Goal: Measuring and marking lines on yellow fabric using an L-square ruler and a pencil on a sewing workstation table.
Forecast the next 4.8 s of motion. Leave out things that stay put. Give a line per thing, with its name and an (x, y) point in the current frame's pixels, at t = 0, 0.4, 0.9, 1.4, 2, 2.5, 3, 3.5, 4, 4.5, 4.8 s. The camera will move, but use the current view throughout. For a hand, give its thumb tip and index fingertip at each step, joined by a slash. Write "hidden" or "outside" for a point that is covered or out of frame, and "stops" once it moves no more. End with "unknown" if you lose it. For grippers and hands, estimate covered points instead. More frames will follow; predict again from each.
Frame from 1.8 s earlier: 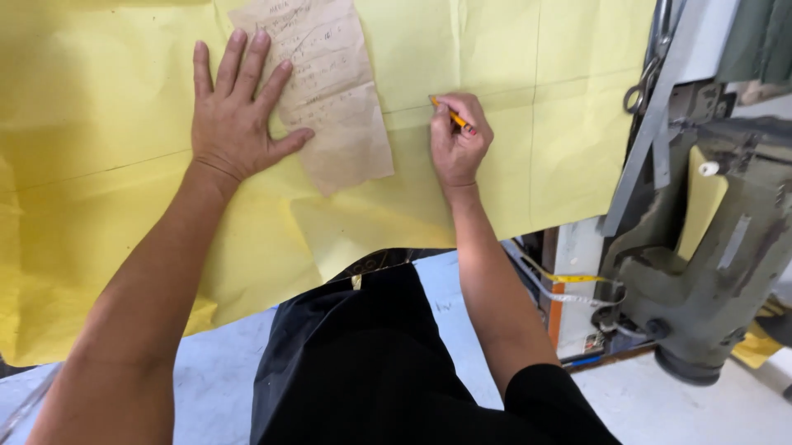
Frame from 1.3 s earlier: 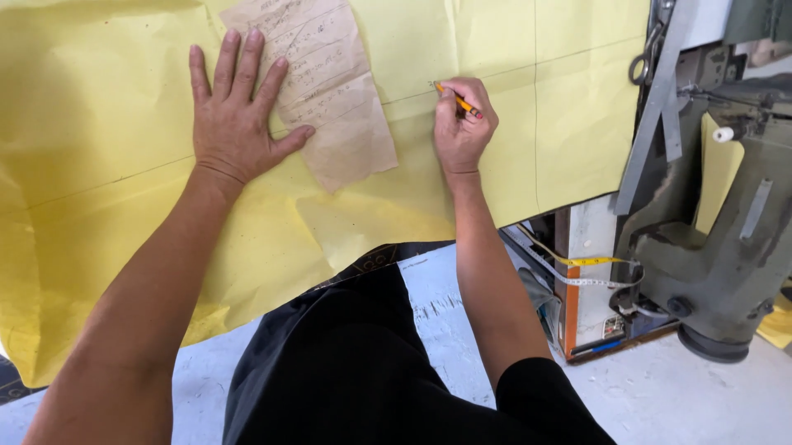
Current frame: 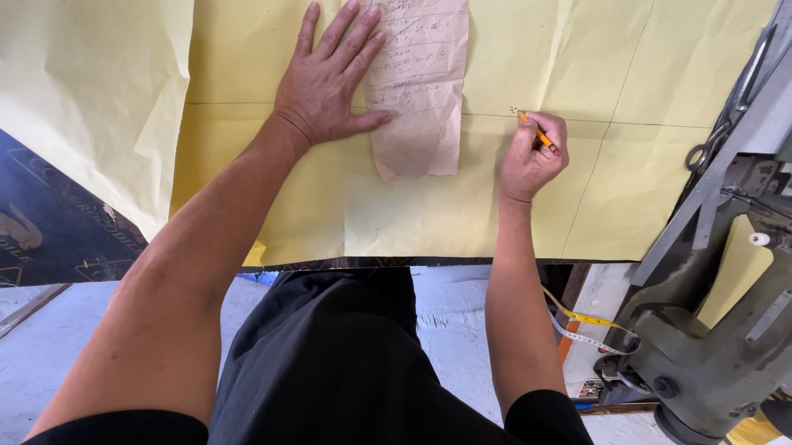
short orange pencil: (538, 132) (544, 133) (546, 134) (553, 131) (557, 134) (560, 134) (572, 133) (570, 131) (575, 134) stops
right hand: (532, 125)/(523, 121) (539, 124)/(530, 117) (542, 122)/(534, 115) (546, 125)/(536, 121) (550, 123)/(543, 119) (553, 124)/(545, 117) (561, 124)/(553, 118) (566, 121)/(558, 115) (568, 124)/(560, 116) (570, 127)/(562, 121) (575, 125)/(569, 118)

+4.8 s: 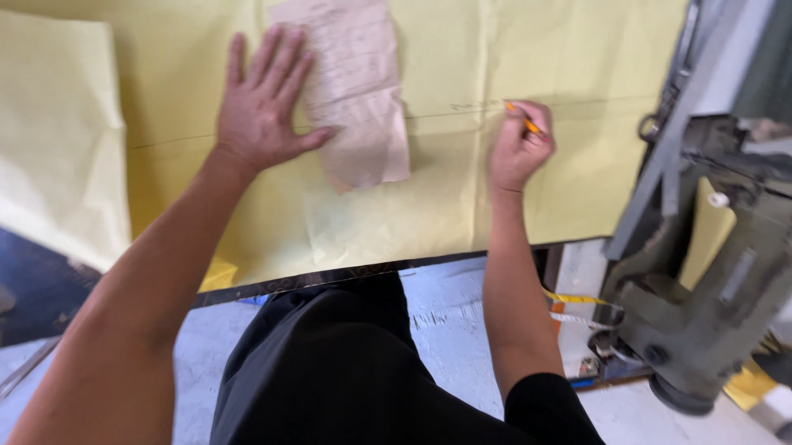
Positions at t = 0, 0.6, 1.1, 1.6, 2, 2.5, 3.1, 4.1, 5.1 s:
short orange pencil: (526, 121) (530, 123) (541, 122) (540, 123) (545, 122) (547, 120) (561, 120) (510, 146) (522, 134)
right hand: (519, 113)/(512, 107) (523, 114)/(515, 107) (533, 114)/(524, 108) (534, 110)/(525, 107) (539, 108)/(530, 103) (542, 112)/(532, 105) (554, 113)/(548, 108) (503, 133)/(497, 128) (516, 125)/(512, 117)

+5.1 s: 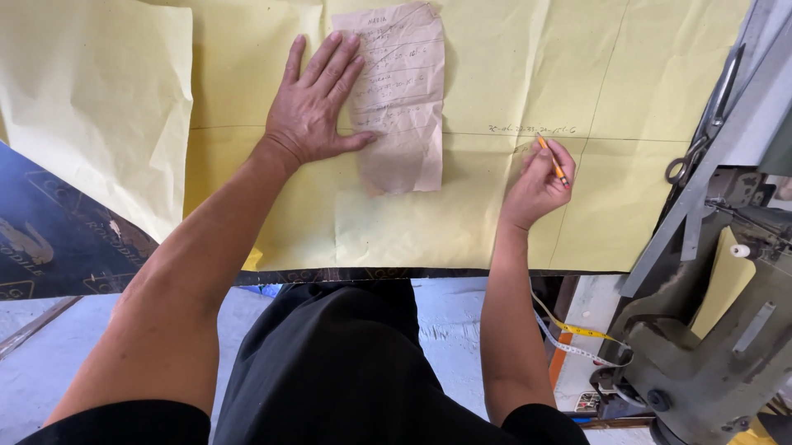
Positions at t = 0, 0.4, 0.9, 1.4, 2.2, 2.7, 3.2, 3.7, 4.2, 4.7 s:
short orange pencil: (553, 162) (557, 124) (550, 126) (551, 127) (552, 127) (554, 130) (558, 129) (560, 131) stops
right hand: (549, 153)/(546, 145) (547, 113)/(544, 107) (542, 116)/(534, 112) (544, 115)/(536, 113) (546, 117)/(538, 112) (547, 122)/(540, 114) (553, 117)/(547, 110) (553, 124)/(547, 116) (564, 122)/(558, 115) (558, 117)/(549, 112)

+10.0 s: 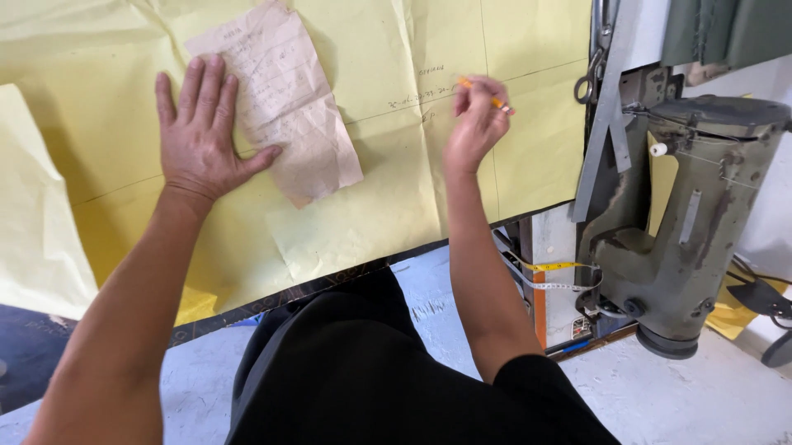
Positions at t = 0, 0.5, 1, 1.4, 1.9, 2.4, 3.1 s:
short orange pencil: (486, 96) (313, 140) hidden hidden hidden (713, 408) (589, 288)
pinkish handwritten paper note: (287, 103) (287, 103) (287, 103) (367, 184) (627, 357) (684, 347) (684, 347)
left hand: (285, 150)/(235, 75) (285, 153)/(240, 81) (282, 151)/(248, 85) (348, 226)/(366, 216) (471, 298)/(482, 283) (417, 262)/(417, 245) (213, 264)/(184, 253)
right hand: (473, 90)/(468, 89) (299, 141)/(291, 134) (392, 113)/(374, 120) (405, 281)/(411, 265) (614, 369)/(599, 364) (721, 395)/(735, 395) (589, 285)/(594, 288)

